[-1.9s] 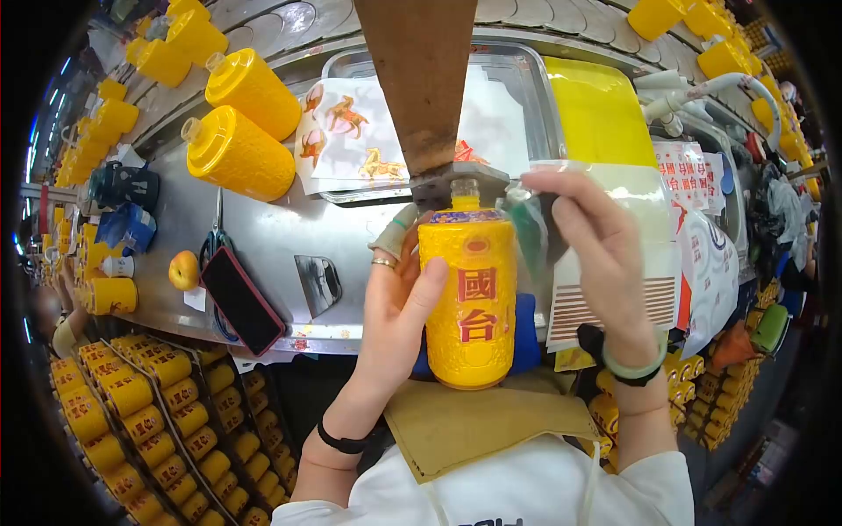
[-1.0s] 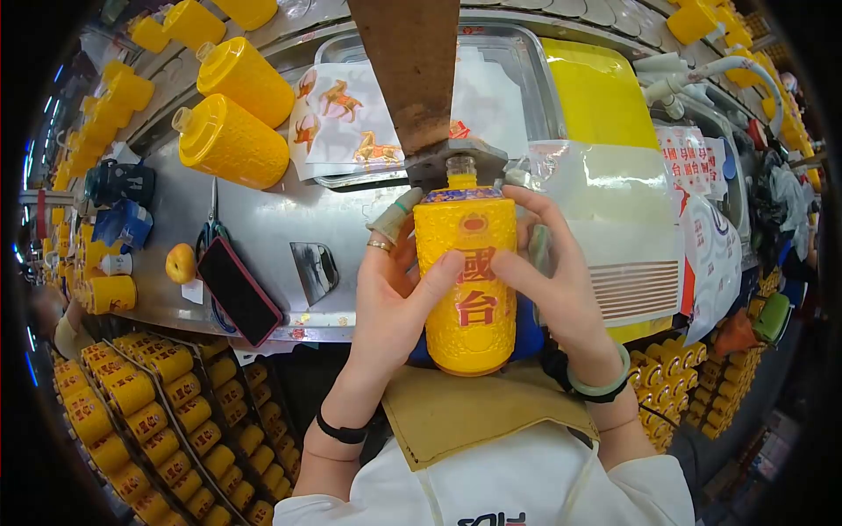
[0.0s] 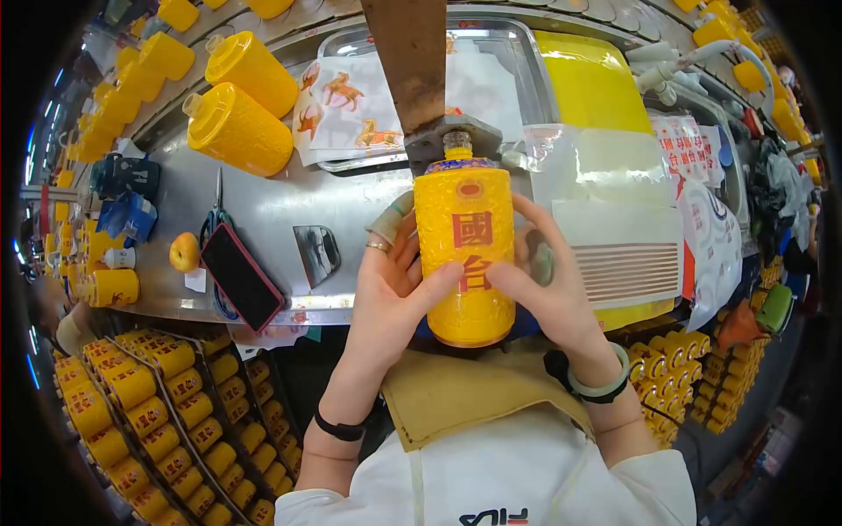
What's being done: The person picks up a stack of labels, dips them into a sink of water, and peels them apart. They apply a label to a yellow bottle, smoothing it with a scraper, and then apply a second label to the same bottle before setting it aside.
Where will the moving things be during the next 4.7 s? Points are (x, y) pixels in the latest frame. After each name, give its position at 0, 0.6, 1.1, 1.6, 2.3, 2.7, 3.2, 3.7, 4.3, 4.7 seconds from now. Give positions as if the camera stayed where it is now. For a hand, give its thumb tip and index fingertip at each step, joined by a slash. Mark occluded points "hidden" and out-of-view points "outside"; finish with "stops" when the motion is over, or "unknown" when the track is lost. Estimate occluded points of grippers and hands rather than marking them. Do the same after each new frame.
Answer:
green and black scraper: (538, 258) (534, 250) (546, 190) (492, 278) (584, 230) (566, 232) (538, 238) (533, 240) (534, 241) (539, 242)
left hand: (462, 267)/(418, 194) (458, 271)/(417, 195) (463, 276)/(419, 195) (422, 251)/(409, 196) (504, 260)/(457, 202) (512, 275)/(461, 204) (448, 258)/(431, 204) (461, 269)/(433, 205) (472, 272)/(438, 211) (462, 267)/(434, 209)
right hand: (488, 273)/(505, 204) (499, 264)/(511, 196) (563, 195)/(575, 116) (509, 325)/(492, 323) (596, 226)/(615, 182) (582, 223)/(588, 189) (499, 248)/(505, 212) (480, 265)/(502, 214) (483, 266)/(503, 215) (498, 262)/(504, 223)

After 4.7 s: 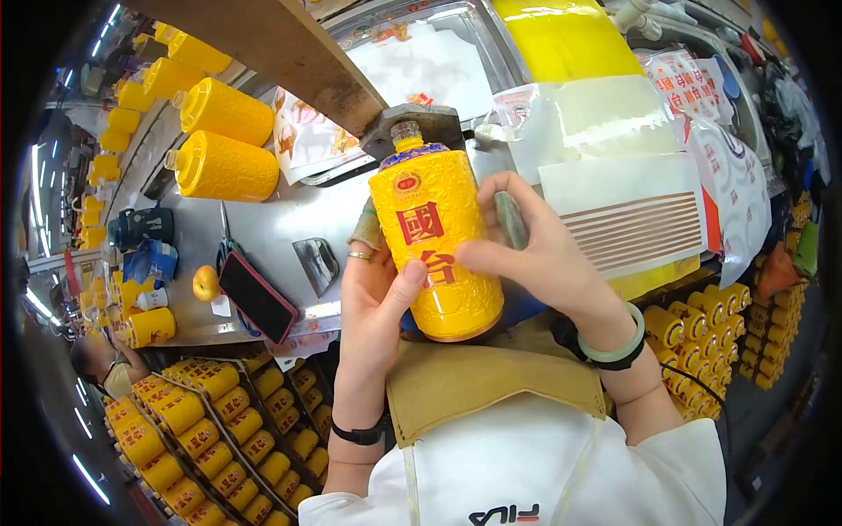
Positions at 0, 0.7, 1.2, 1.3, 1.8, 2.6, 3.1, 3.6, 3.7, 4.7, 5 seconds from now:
green and black scraper: (510, 220) (518, 222) (486, 217) (490, 215) (486, 242) (436, 258) (546, 183) (528, 177) (507, 182) (493, 195) (500, 186)
left hand: (423, 262)/(396, 206) (440, 275)/(401, 209) (427, 266)/(397, 207) (422, 261)/(395, 203) (409, 255)/(398, 201) (332, 240)/(392, 200) (451, 313)/(399, 211) (429, 255)/(387, 195) (401, 234)/(357, 178) (392, 204)/(379, 155) (396, 210)/(373, 160)
right hand: (461, 251)/(473, 205) (471, 262)/(472, 207) (492, 206)/(501, 165) (496, 206)/(505, 166) (501, 213)/(495, 171) (476, 286)/(461, 307) (557, 169)/(559, 132) (477, 190)/(485, 149) (460, 193)/(472, 153) (433, 218)/(447, 151) (444, 204)/(451, 153)

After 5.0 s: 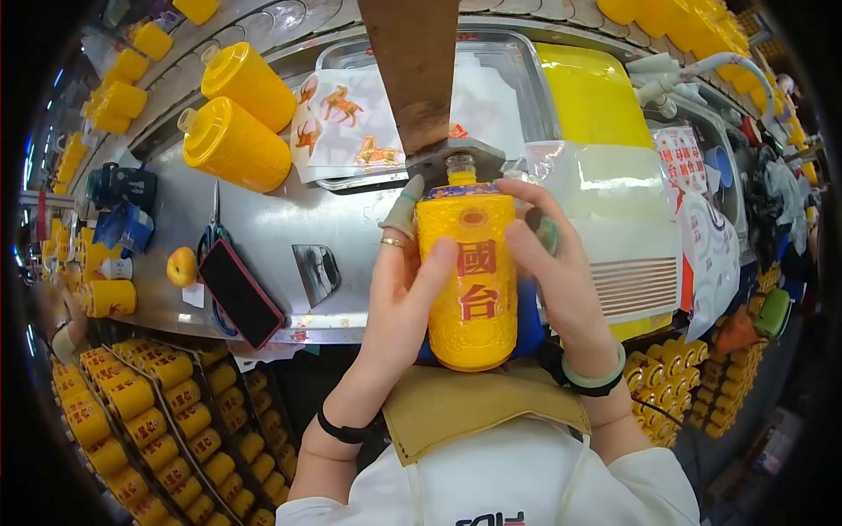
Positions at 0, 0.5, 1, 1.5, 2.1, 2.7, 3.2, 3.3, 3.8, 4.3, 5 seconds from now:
yellow bottle with red characters: (468, 274) (470, 276) (470, 275) (468, 281) (479, 284) (505, 294) (501, 286) stops
green and black scraper: (545, 237) (539, 246) (535, 255) (461, 285) (492, 277) (521, 268) (557, 270) (541, 287) (541, 260) (545, 264) (552, 260)
left hand: (453, 242)/(425, 183) (471, 269)/(417, 192) (464, 292)/(472, 223) (309, 224)/(378, 191) (378, 277)/(415, 237) (427, 295)/(445, 239) (505, 308)/(449, 239) (500, 307)/(453, 236) (466, 290)/(436, 230) (467, 287)/(437, 228) (493, 302)/(441, 230)
right hand: (495, 243)/(500, 195) (494, 249)/(502, 194) (522, 256)/(512, 196) (486, 334)/(446, 333) (489, 380)/(463, 381) (533, 273)/(540, 239) (577, 265)/(573, 245) (567, 281)/(553, 267) (495, 287)/(511, 231) (494, 297)/(516, 229) (505, 301)/(520, 225)

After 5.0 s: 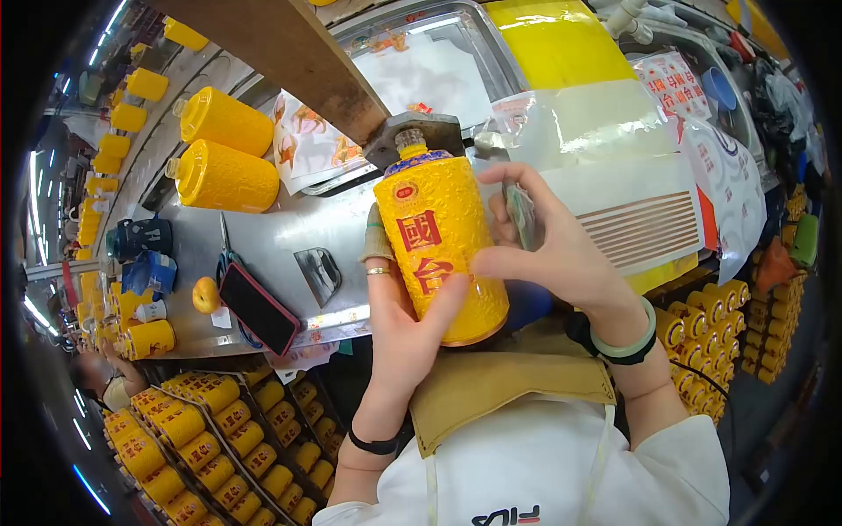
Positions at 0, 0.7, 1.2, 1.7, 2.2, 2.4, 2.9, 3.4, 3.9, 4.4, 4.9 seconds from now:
yellow bottle with red characters: (441, 245) (440, 246) (440, 246) (440, 246) (437, 249) (439, 247) (429, 245) (429, 240) (424, 233) (420, 255) (424, 263)
green and black scraper: (521, 214) (496, 238) (503, 262) (491, 217) (405, 172) (444, 182) (544, 211) (528, 212) (523, 219) (406, 242) (488, 278)
left hand: (459, 270)/(400, 208) (487, 361)/(400, 239) (486, 337)/(420, 243) (474, 321)/(403, 237) (472, 324)/(390, 246) (466, 321)/(397, 245) (477, 343)/(399, 240) (500, 343)/(450, 245) (489, 325)/(447, 220) (361, 275)/(360, 192) (321, 328)/(370, 230)
right hand: (471, 267)/(483, 186) (525, 232)/(497, 201) (527, 255)/(506, 235) (521, 223)/(505, 202) (453, 214)/(423, 199) (470, 353)/(433, 347) (535, 221)/(556, 177) (537, 212)/(548, 177) (529, 215)/(539, 181) (435, 236)/(397, 208) (493, 271)/(484, 244)

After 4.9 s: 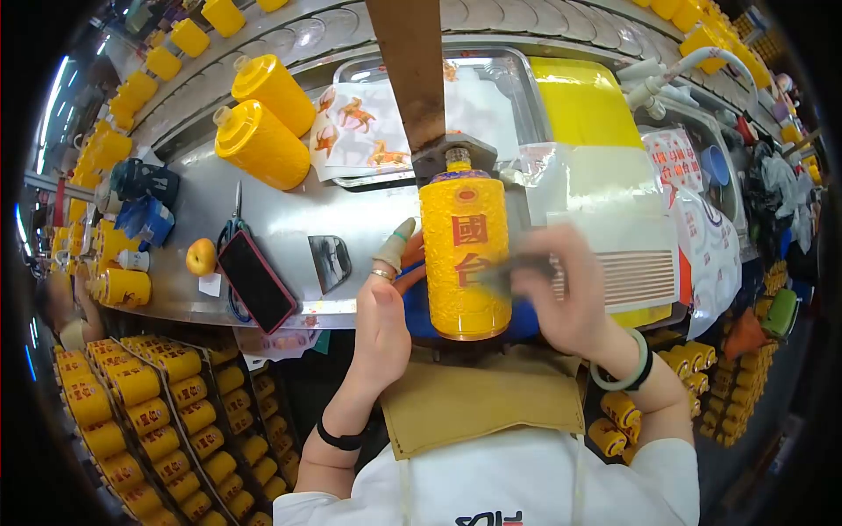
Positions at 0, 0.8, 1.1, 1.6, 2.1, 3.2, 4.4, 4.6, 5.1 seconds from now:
yellow bottle with red characters: (466, 252) (481, 250) (486, 251) (479, 246) (473, 244) hidden (473, 247) stops
green and black scraper: (513, 275) (615, 240) (576, 182) (513, 176) (484, 110) (487, 103) (596, 108) (661, 117) (633, 176)
small round label on clear film: (514, 175) (514, 175) (514, 175) hidden hidden hidden (564, 116) (557, 133) (528, 194)
horse decal on clear film: (538, 159) (538, 159) (538, 159) (504, 134) (472, 113) (469, 121) (484, 122) stops
left hand: (369, 288)/(410, 222) (393, 273)/(418, 225) (403, 279)/(421, 226) (404, 276)/(418, 226) (394, 269)/(418, 223) unknown
right hand: (517, 272)/(517, 247) (600, 234)/(602, 227) (564, 180)/(557, 159) (521, 183)/(516, 168) (478, 123)/(483, 113) (481, 120)/(483, 103) (578, 113)/(577, 106) (650, 121)/(655, 121) (653, 138)/(663, 137)

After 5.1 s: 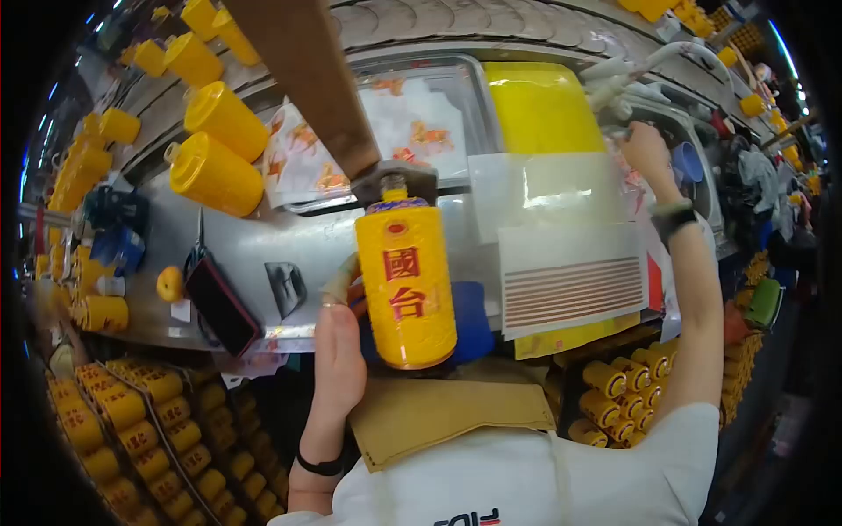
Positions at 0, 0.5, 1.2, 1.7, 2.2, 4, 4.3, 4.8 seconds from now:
green and black scraper: (590, 188) (477, 348) (476, 332) (474, 321) stops
small round label on clear film: (470, 217) (407, 331) stops
left hand: (336, 301)/(358, 260) (351, 322)/(352, 269) (401, 352)/(362, 271) (420, 359)/(367, 276) stops
right hand: (618, 139)/(630, 138) (431, 352)/(452, 347) (434, 342)/(456, 323) (428, 325)/(453, 317) (424, 329)/(451, 316) (424, 329)/(451, 315) (423, 328)/(450, 314) (432, 329)/(449, 313)

